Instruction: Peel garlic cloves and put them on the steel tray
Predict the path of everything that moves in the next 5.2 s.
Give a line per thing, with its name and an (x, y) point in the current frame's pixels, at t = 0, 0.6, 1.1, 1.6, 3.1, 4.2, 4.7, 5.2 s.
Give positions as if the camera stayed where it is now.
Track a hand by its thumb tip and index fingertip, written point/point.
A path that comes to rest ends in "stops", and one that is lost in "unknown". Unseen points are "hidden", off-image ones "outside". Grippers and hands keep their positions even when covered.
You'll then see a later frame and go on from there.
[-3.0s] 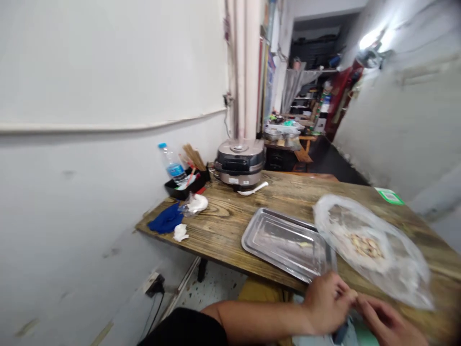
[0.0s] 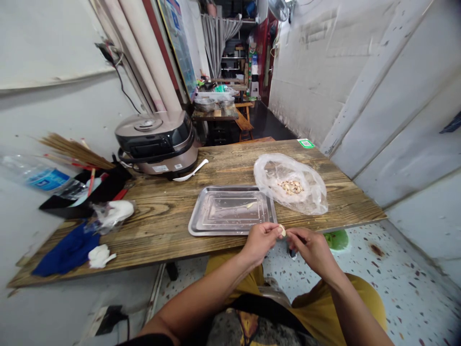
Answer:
garlic clove: (282, 232) (281, 232) (282, 232) (283, 231) (284, 234) (285, 232) (287, 229) (281, 222)
left hand: (285, 228)/(285, 230) (285, 228)/(284, 231) (285, 228)/(285, 231) (286, 228)/(285, 231) (286, 233)/(287, 237) (286, 231)/(282, 236) (287, 228)/(282, 232) (280, 222)/(281, 220)
right hand: (290, 234)/(283, 236) (289, 235)/(282, 237) (289, 235)/(282, 236) (290, 234)/(283, 235) (289, 236)/(286, 243) (287, 231)/(287, 235) (286, 232)/(286, 231) (281, 226)/(281, 230)

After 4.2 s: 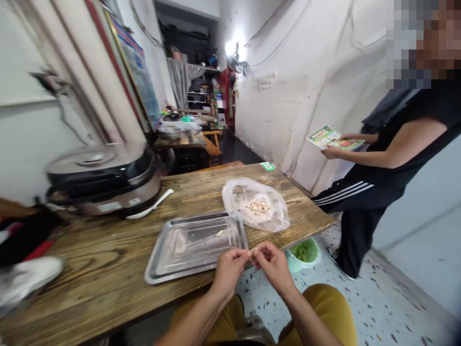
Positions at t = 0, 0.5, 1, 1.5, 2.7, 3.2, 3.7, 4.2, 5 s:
garlic clove: (253, 252) (255, 249) (249, 243) (254, 243) (249, 244) (248, 245) (248, 235) (251, 237) (251, 241)
left hand: (253, 251)/(252, 257) (255, 248)/(251, 253) (248, 243)/(250, 241) (250, 245)/(256, 243) (245, 245)/(251, 249) (244, 246)/(247, 248) (240, 231)/(241, 238) (249, 234)/(250, 239) (249, 237)/(248, 247)
right hand: (254, 251)/(256, 255) (254, 252)/(254, 251) (249, 247)/(250, 251) (255, 247)/(254, 247) (253, 246)/(253, 252) (250, 246)/(250, 250) (250, 238)/(247, 231) (254, 239)/(249, 232) (255, 243)/(249, 237)

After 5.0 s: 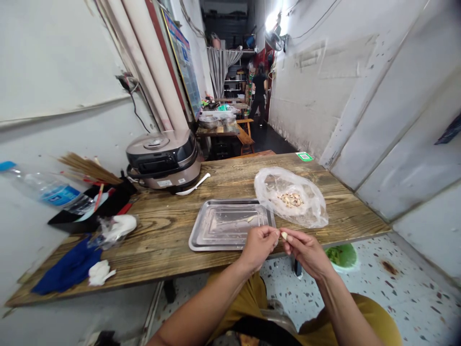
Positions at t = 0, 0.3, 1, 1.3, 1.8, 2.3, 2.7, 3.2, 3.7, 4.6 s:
garlic clove: (284, 235) (284, 235) (286, 233) (285, 233) (284, 231) (288, 236) (291, 237) (296, 240) stops
left hand: (282, 230)/(280, 240) (282, 230)/(280, 240) (286, 229)/(282, 241) (286, 233)/(280, 239) (283, 233)/(282, 237) (290, 231)/(287, 237) (289, 232)/(291, 234) (298, 240)/(293, 239) (294, 237)/(294, 242) (295, 241)/(295, 239)
right hand: (288, 238)/(281, 230) (287, 238)/(281, 230) (289, 235)/(283, 227) (292, 239)/(282, 231) (291, 240)/(282, 231) (291, 240)/(288, 230) (297, 245)/(292, 239) (302, 245)/(296, 243) (298, 246)/(296, 251) (298, 248)/(293, 243)

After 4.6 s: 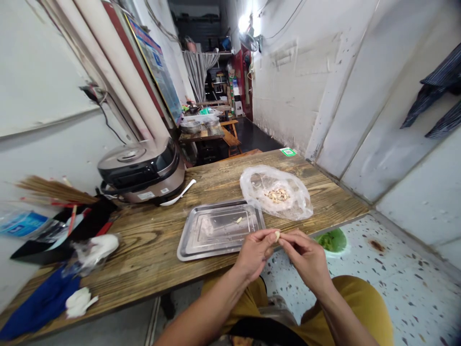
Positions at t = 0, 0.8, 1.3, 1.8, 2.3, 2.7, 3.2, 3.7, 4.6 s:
left hand: (278, 234)/(280, 233) (280, 236)/(282, 232) (280, 236)/(283, 234) (281, 239)/(283, 236) (277, 235)/(281, 232) (277, 234)/(280, 231) (278, 235)/(279, 231) (276, 232)/(277, 237) (278, 234)/(280, 245)

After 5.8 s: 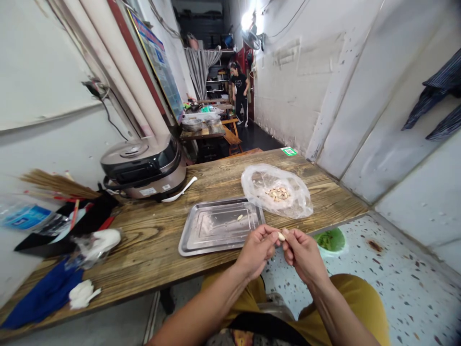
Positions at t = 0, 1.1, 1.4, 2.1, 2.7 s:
right hand: (285, 230)/(286, 245) (276, 239)/(274, 249) stops

